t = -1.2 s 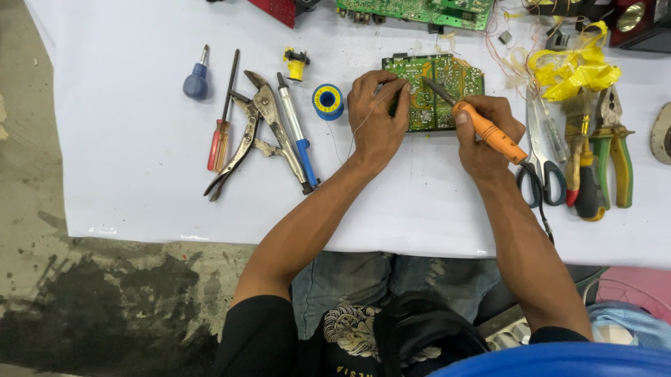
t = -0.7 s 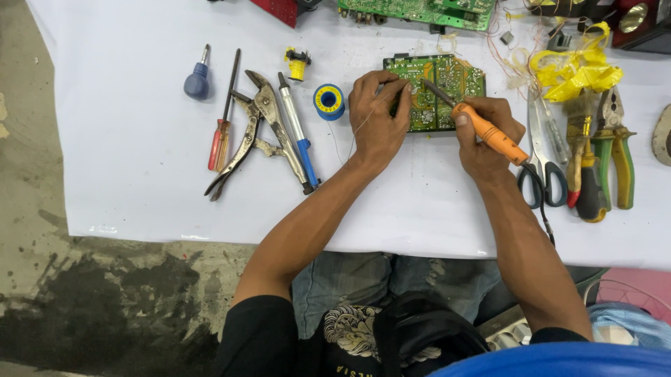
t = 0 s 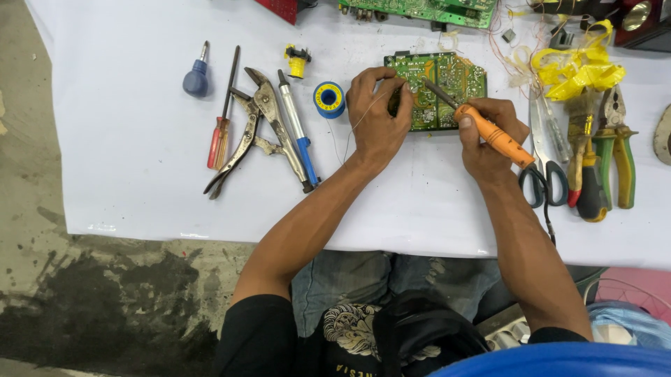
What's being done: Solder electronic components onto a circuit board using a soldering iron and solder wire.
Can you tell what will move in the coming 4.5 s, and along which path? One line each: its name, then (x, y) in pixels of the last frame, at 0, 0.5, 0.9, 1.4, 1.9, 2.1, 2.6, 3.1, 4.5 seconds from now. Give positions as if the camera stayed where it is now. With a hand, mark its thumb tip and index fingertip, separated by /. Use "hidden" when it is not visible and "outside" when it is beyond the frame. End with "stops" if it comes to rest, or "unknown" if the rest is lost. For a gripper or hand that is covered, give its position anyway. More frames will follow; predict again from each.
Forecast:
orange soldering iron: (482, 125) (482, 126) (477, 123) (478, 125) (492, 117) (535, 94) (494, 90) (488, 84) (507, 72)
thin solder wire: (365, 113) (365, 113) (364, 114) (365, 114) (366, 117) (368, 113) (370, 114) (368, 106) (364, 95)
left hand: (402, 86)/(404, 82) (404, 87)/(404, 83) (405, 85)/(404, 82) (405, 85)/(406, 82) (407, 87)/(408, 84) (412, 85)/(414, 81) (431, 95)/(433, 87) (424, 90)/(429, 91) (420, 83)/(426, 81)
right hand: (468, 114)/(476, 102) (468, 115)/(476, 103) (465, 113)/(472, 101) (465, 115)/(473, 103) (479, 107)/(490, 93) (522, 88)/(530, 67) (480, 87)/(486, 69) (470, 86)/(461, 79) (475, 74)/(483, 59)

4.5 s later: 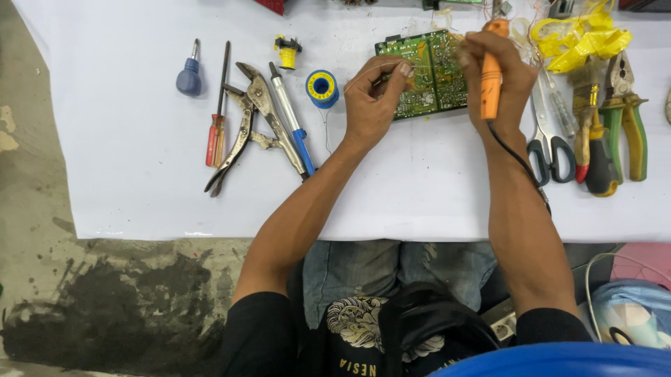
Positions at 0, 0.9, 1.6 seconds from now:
orange soldering iron: (493, 50) (503, 64) (519, 87)
thin solder wire: (350, 86) (354, 105) (362, 110)
left hand: (405, 69)/(411, 66) (410, 72)/(411, 66) (418, 75)/(420, 69)
right hand: (461, 55)/(467, 39) (504, 67)/(497, 32) (528, 82)/(523, 73)

